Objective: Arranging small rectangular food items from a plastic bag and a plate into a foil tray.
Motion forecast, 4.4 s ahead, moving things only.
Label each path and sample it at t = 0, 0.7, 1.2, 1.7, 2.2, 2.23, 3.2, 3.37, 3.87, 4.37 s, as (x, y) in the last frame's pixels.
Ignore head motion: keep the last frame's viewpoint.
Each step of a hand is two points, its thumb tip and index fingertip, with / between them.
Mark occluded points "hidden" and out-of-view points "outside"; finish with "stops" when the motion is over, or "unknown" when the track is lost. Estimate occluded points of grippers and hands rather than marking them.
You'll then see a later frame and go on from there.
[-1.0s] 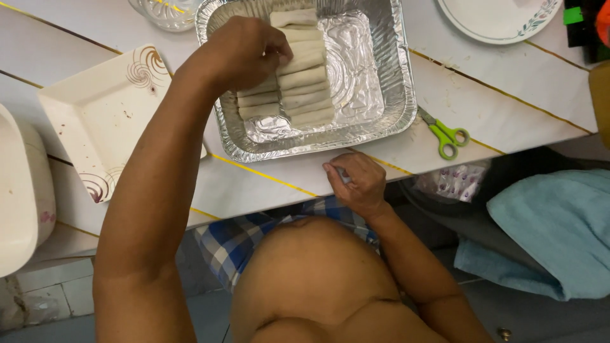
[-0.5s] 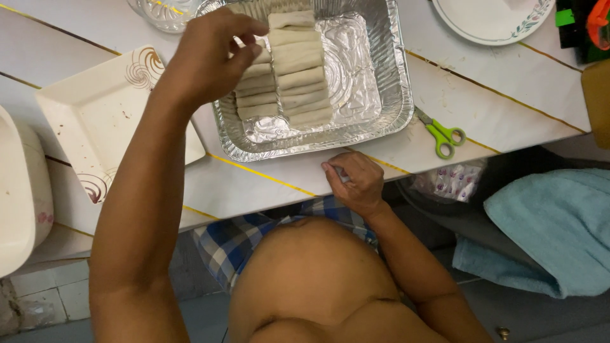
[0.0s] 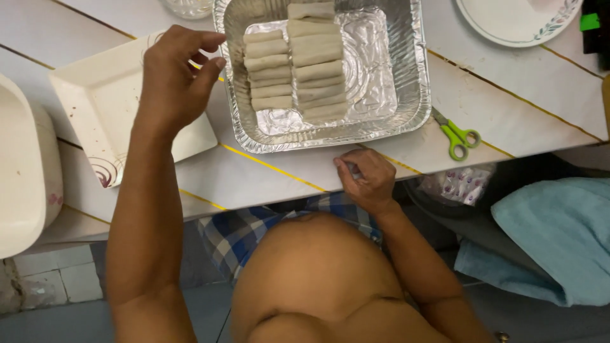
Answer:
left hand: (220, 59)/(224, 37) (227, 77)/(228, 58) (240, 68)/(244, 54) (243, 66)/(249, 54) (250, 82)/(250, 68) (252, 84)/(248, 72) (252, 107)/(256, 111) (249, 100)/(253, 97) (230, 73)/(238, 70) (258, 108)/(263, 111)

